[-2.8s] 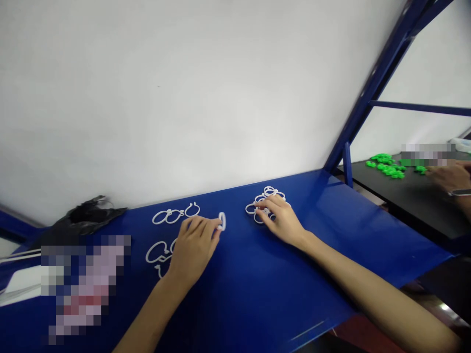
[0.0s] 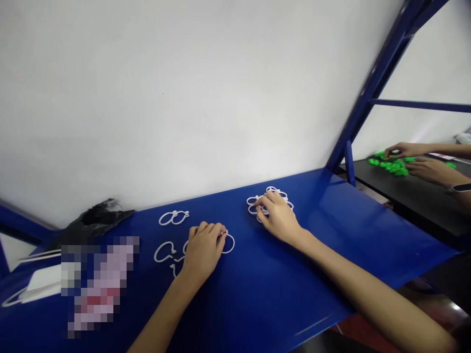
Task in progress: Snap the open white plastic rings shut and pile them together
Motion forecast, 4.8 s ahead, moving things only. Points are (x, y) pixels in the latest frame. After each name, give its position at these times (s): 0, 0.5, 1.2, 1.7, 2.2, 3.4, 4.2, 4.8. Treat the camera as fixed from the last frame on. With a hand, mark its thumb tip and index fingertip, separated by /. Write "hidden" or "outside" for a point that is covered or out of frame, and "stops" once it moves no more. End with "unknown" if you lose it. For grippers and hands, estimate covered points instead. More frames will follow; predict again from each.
white plastic ring: (227, 243) (237, 248) (244, 255) (244, 254) (234, 241) (273, 195) hidden hidden
white plastic ring: (179, 218) (179, 218) (179, 218) (179, 218) (179, 218) (197, 221) (237, 237) (247, 248)
white plastic ring: (167, 219) (167, 219) (167, 219) (167, 219) (167, 219) hidden (235, 239) (248, 233)
left hand: (224, 232)/(226, 235) (238, 238)/(237, 231) (241, 242)/(235, 252) (241, 240)/(235, 247) (232, 232)/(235, 232) (199, 223)/(203, 215) (229, 242)/(239, 227) (226, 247)/(234, 249)
right hand: (258, 207)/(256, 207) (241, 242)/(243, 243) (241, 245)/(242, 249) (242, 245)/(242, 249) (247, 234)/(235, 226) (270, 192)/(270, 194) (243, 234)/(242, 232) (250, 224)/(249, 226)

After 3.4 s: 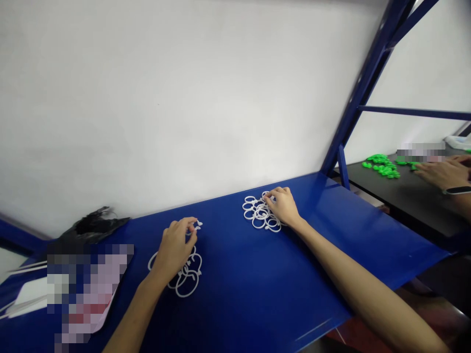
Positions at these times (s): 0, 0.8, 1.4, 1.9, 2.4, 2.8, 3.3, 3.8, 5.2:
white plastic ring: (191, 227) (231, 242) (241, 253) (234, 247) (237, 248) (230, 244) (234, 257) (233, 239) (273, 199)
white plastic ring: hidden (229, 245) (242, 239) (229, 243) (220, 235) (220, 235) (220, 235) (220, 235) (222, 239)
left hand: (194, 230)/(198, 221) (223, 248)/(234, 232) (220, 253)/(229, 255) (229, 248)/(227, 249) (231, 245)/(235, 238) (223, 235)/(219, 248) (230, 241)/(230, 250) (231, 239)/(235, 240) (222, 243)/(225, 229)
right hand: (265, 196)/(265, 198) (238, 239)/(237, 238) (244, 229)/(244, 231) (242, 238)/(242, 238) (241, 240)/(241, 241) (233, 253)/(232, 246) (238, 249)/(240, 256) (239, 235)/(243, 237) (267, 195)/(266, 196)

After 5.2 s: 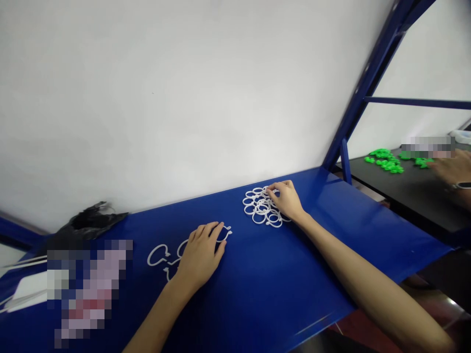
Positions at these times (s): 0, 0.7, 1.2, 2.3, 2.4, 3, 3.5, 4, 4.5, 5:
white plastic ring: (222, 234) (229, 242) (231, 241) (231, 248) (232, 249) (235, 260) (238, 250) (285, 188) stops
white plastic ring: (185, 250) (185, 250) (185, 250) (185, 250) (185, 250) (185, 250) (185, 250) (187, 247) (189, 245) (194, 237)
left hand: (222, 239)/(225, 225) (233, 247)/(233, 234) (233, 246)/(235, 233) (228, 241)/(233, 241) (231, 242)/(236, 239) (231, 244)/(229, 253) (231, 241)/(230, 242) (187, 237)/(200, 228) (190, 236)/(199, 234) (193, 231)/(195, 232)
right hand: (268, 190)/(267, 192) (240, 238)/(234, 235) (239, 240)/(235, 237) (235, 249)/(234, 245) (237, 244)/(236, 243) (234, 251)/(236, 255) (238, 241)/(239, 244) (285, 185)/(282, 185) (288, 192)/(282, 192) (281, 187)/(280, 188)

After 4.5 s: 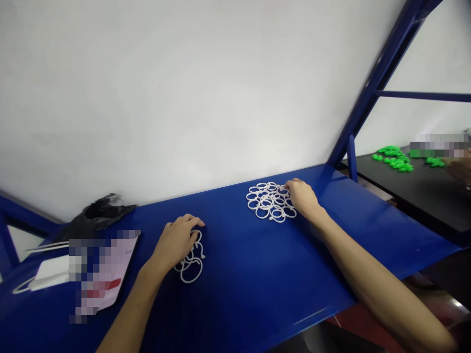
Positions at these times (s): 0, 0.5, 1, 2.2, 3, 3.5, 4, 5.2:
white plastic ring: (194, 236) (199, 229) (231, 237) (230, 233) (235, 235) (234, 232) (240, 235) (290, 190)
white plastic ring: (194, 251) (194, 251) hidden hidden hidden hidden hidden (233, 234)
left hand: (194, 228)/(204, 227) (198, 223)/(200, 224) (223, 226)/(224, 226) (236, 238)/(233, 223) (242, 241)/(235, 229) (235, 229)/(231, 216) (233, 227)/(240, 224) (233, 240)/(235, 226)
right hand: (292, 188)/(285, 188) (285, 183)/(283, 184) (239, 244)/(230, 229) (241, 236)/(239, 233) (237, 242)/(244, 247) (242, 229)/(243, 226) (244, 227)/(243, 230) (292, 187)/(285, 189)

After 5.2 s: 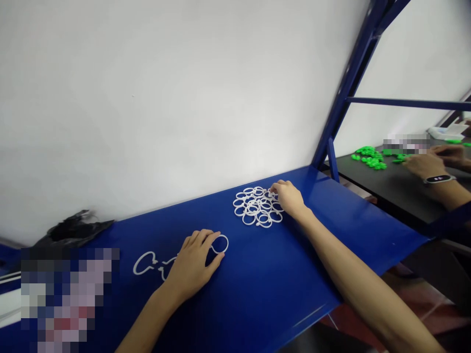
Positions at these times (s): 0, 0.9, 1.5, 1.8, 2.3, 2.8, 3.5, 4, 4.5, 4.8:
white plastic ring: (219, 244) (228, 245) (220, 236) (217, 240) (228, 246) (233, 238) (272, 193) hidden hidden hidden
white plastic ring: (170, 270) (170, 270) (170, 270) (170, 270) (170, 270) (184, 255) (200, 238) (215, 243) (217, 247) (222, 253)
left hand: (220, 250)/(222, 235) (228, 254)/(229, 235) (220, 240)/(219, 230) (221, 239)/(221, 231) (214, 243)/(222, 243) (212, 239)/(211, 233) (194, 233)/(193, 235) (209, 234)/(208, 234) (219, 239)/(225, 236) (221, 244)/(223, 239)
right hand: (278, 190)/(272, 192) (230, 238)/(222, 228) (228, 245)/(220, 235) (228, 246)/(218, 240) (229, 239)/(225, 242) (234, 230)/(227, 233) (268, 190)/(267, 189) (222, 252)/(216, 230) (223, 250)/(225, 245) (224, 250)/(224, 247)

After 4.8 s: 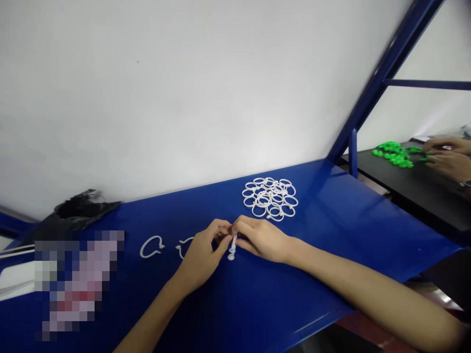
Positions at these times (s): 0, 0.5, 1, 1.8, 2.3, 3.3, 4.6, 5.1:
white plastic ring: (233, 245) (240, 239) (236, 250) (287, 188) (272, 186) hidden hidden hidden
white plastic ring: (187, 248) (187, 248) (200, 243) (220, 236) (220, 235) (234, 251) (258, 204) hidden
white plastic ring: (152, 246) (152, 246) (152, 246) (152, 246) (152, 246) (152, 246) (211, 223) (222, 239)
left hand: (230, 235)/(232, 230) (232, 235)/(234, 232) (224, 233)/(227, 241) (227, 237)/(230, 228) (222, 239)/(220, 227) (228, 236)/(228, 242) (216, 233)/(215, 222) (226, 239)/(229, 232)
right hand: (233, 241)/(233, 238) (239, 229)/(241, 231) (234, 243)/(236, 247) (285, 190)/(281, 191) (266, 191)/(266, 190) (236, 242)/(236, 248) (252, 202)/(249, 202) (236, 239)/(235, 235)

